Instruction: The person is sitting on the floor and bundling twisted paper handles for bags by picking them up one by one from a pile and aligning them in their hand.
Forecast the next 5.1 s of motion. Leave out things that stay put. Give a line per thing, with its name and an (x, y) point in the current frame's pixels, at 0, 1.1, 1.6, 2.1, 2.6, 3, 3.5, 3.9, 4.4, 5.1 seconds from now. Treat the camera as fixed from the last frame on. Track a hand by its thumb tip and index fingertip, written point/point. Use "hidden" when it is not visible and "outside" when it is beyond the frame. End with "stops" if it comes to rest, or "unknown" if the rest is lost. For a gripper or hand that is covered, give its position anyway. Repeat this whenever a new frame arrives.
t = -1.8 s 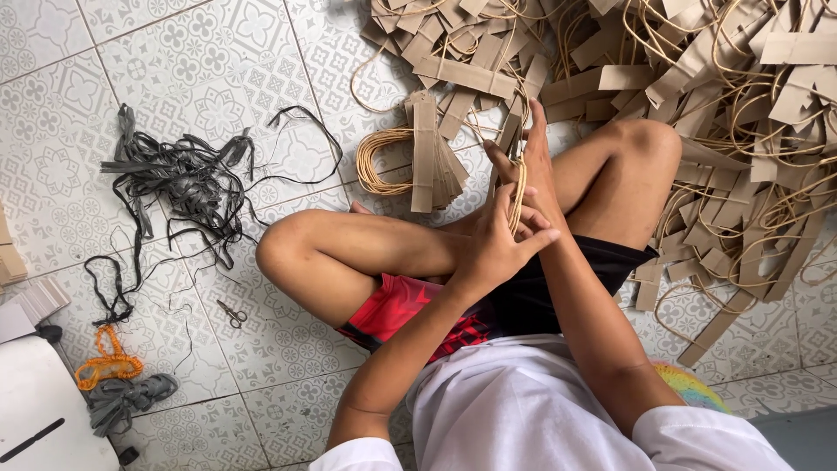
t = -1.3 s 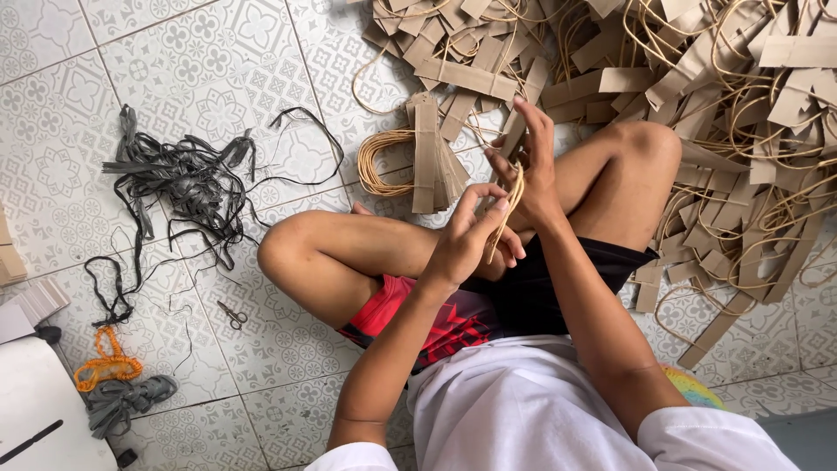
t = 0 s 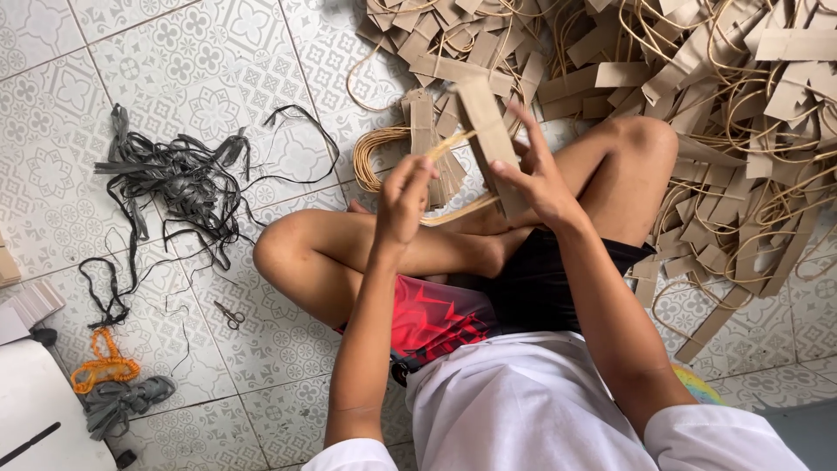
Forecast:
bundle of brown paper handles: (476, 160) (446, 190) (434, 152) (403, 128) (399, 122) (404, 125) (424, 136) (443, 139) (464, 133) (478, 182)
brown paper handle: hidden hidden hidden hidden (493, 69) (513, 106) (557, 91) (501, 89) (485, 121) hidden
left hand: (424, 162)/(436, 177) (452, 176)/(444, 175) (388, 152)/(405, 164) (356, 146)/(375, 150) (354, 145)/(373, 149) (359, 148)/(378, 151) (379, 151)/(397, 156) (404, 154)/(430, 161) (433, 164)/(441, 166) (458, 186)/(459, 201)
right hand: (494, 163)/(511, 103) (478, 196)/(478, 190) (485, 164)/(480, 152) (495, 154)/(495, 129) (518, 94)/(518, 91) (530, 112)/(518, 104) (548, 94)/(562, 96) (472, 155)/(470, 168) (428, 202)/(436, 197) (472, 177)/(499, 96)

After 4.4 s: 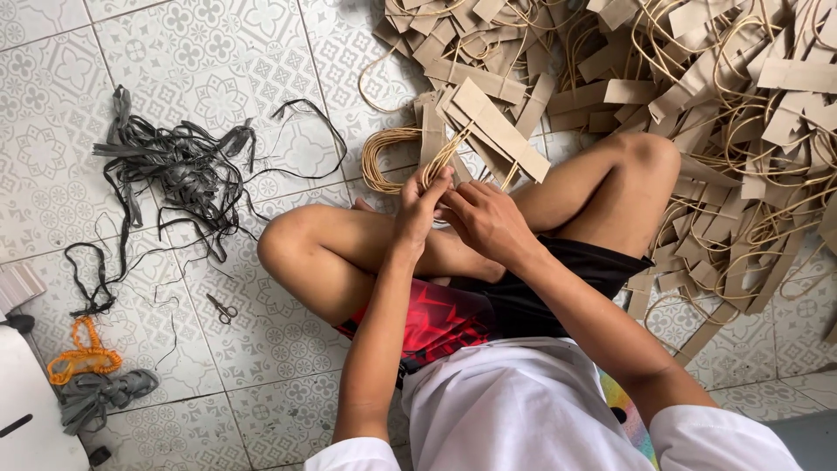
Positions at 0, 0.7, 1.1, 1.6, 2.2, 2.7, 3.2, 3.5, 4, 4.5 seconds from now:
bundle of brown paper handles: (479, 141) (490, 189) (501, 199) (498, 226) (511, 246) (505, 235) (508, 239) (509, 237) (493, 195) (450, 128)
left hand: (445, 169)/(451, 172) (470, 192)/(469, 207) (440, 187)/(443, 214) (458, 208)/(467, 232) (464, 223)/(471, 239) (423, 190)/(422, 228) (433, 193)/(448, 223) (445, 202)/(441, 240) (439, 172)/(441, 196) (385, 126)/(393, 149)
right hand: (440, 207)/(447, 202) (483, 185)/(518, 107) (509, 185)/(543, 103) (498, 204)/(498, 147) (507, 224)/(519, 190) (488, 229)/(540, 135) (529, 188)/(512, 228) (526, 183)/(513, 229) (499, 148)/(495, 189) (521, 52)/(540, 39)

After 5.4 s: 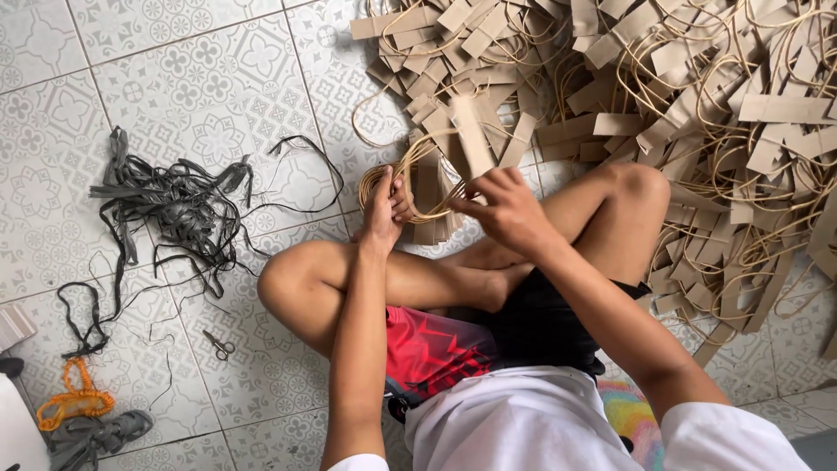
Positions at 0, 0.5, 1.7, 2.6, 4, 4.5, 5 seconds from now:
bundle of brown paper handles: (438, 177) (443, 184) (461, 192) (472, 197) (453, 175) (412, 120) (408, 117)
brown paper handle: (471, 141) (456, 162) hidden hidden hidden hidden hidden
brown paper handle: (518, 141) (518, 141) (518, 141) (518, 141) (518, 141) (502, 171) (536, 114)
left hand: (386, 167)/(397, 186) (394, 173)/(404, 197) (412, 185)/(411, 212) (416, 178)/(414, 208) (384, 171)/(393, 201) (342, 126)/(351, 158) (341, 128)/(352, 158)
right hand: (461, 198)/(457, 204) (436, 243)/(439, 227) (454, 180)/(457, 116) (472, 179)/(465, 130) (471, 177)/(475, 142) (498, 144)/(508, 121) (527, 129)/(524, 101)

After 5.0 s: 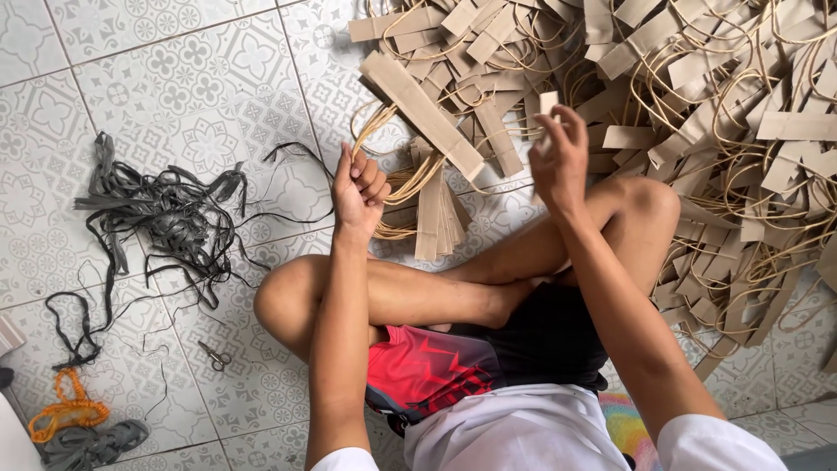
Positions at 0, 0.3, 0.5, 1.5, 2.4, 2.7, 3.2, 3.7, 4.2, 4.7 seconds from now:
bundle of brown paper handles: (411, 133) (431, 147) (436, 157) (476, 244) (506, 279) (477, 265) (400, 230) (395, 223) (445, 249) (493, 305)
brown paper handle: (547, 131) (596, 108) (586, 123) hidden hidden hidden hidden hidden hidden hidden
brown paper handle: (497, 137) (497, 137) (497, 137) (497, 137) (497, 137) (497, 137) (496, 150) (528, 144) (465, 256) hidden
left hand: (339, 145)/(351, 177) (357, 155)/(366, 184) (365, 165)/(378, 193) (512, 277)/(514, 270) (513, 296)/(529, 318) (483, 267)/(499, 286) (381, 222)/(400, 229) (364, 203)/(398, 196) (417, 230)/(463, 225) (524, 345)/(538, 337)
right hand: (537, 145)/(535, 117) (596, 119)/(584, 109) (592, 122)/(589, 110) (485, 226)/(492, 189) (460, 246)/(479, 207) (471, 258)/(483, 170) (460, 207)/(452, 175) (524, 168)/(518, 169) (477, 275)/(478, 273) (528, 319)/(500, 213)

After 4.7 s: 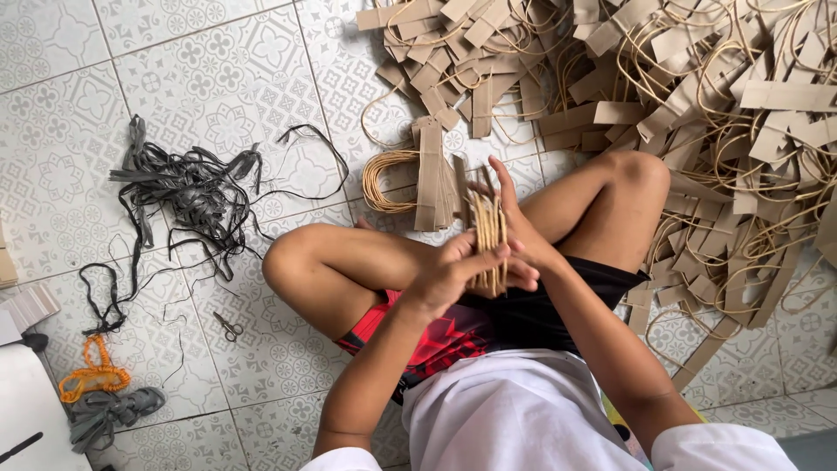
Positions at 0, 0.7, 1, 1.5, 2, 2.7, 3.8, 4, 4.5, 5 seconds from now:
bundle of brown paper handles: (484, 229) (504, 243) (505, 244) (500, 215) (430, 121) (352, 115) (446, 224) (464, 243) (444, 233) (457, 238)
brown paper handle: hidden hidden hidden hidden hidden (441, 95) (477, 233) (499, 216) (497, 237) (489, 223)
left hand: (507, 246)/(522, 248) (516, 260)/(535, 281) (518, 260)/(533, 281) (496, 251)/(506, 279) (392, 117)/(401, 144) (324, 99)/(353, 97) (455, 243)/(469, 265) (460, 251)/(470, 277) (458, 243)/(473, 259) (481, 259)/(496, 272)
right hand: (517, 244)/(494, 160) (472, 223)/(489, 162) (470, 220)/(496, 165) (477, 189)/(487, 157) (473, 93)/(470, 68) (441, 70)/(436, 69) (472, 228)/(485, 177) (498, 203)/(514, 160) (483, 227)/(500, 172) (477, 251)/(505, 168)

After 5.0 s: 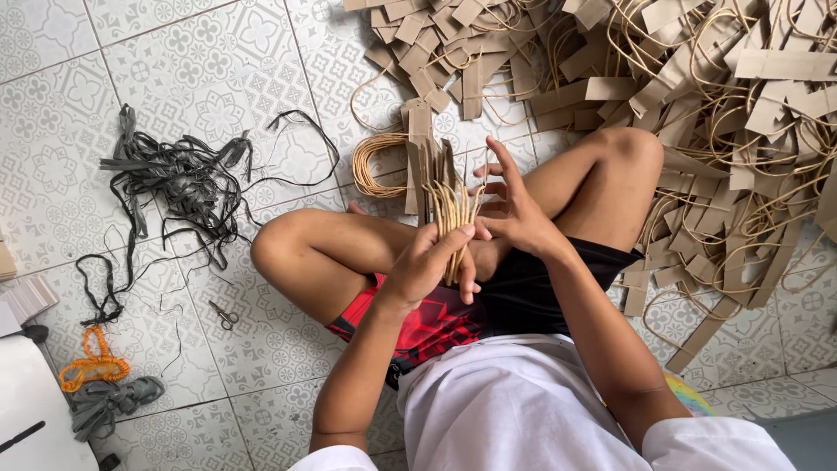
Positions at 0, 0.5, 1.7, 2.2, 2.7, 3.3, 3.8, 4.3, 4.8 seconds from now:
bundle of brown paper handles: (447, 209) (496, 226) (498, 212) (487, 185) (403, 55) (403, 53) (409, 23) (441, 43) (437, 38)
brown paper handle: hidden hidden hidden hidden outside outside outside (478, 13) (486, 32)
left hand: (469, 227)/(486, 241) (514, 250)/(530, 267) (489, 226)/(507, 258) (465, 187)/(489, 216) (397, 32)/(430, 50) (384, 36)/(415, 45) (410, 10)/(445, 15) (472, 40)/(475, 40) (490, 56)/(483, 49)
right hand: (468, 223)/(496, 139) (461, 202)/(481, 154) (475, 177)/(488, 135) (470, 175)/(475, 107) (502, 55)/(506, 21) (512, 24)/(510, 16) outside (487, 92)/(501, 71) (500, 79)/(514, 70)

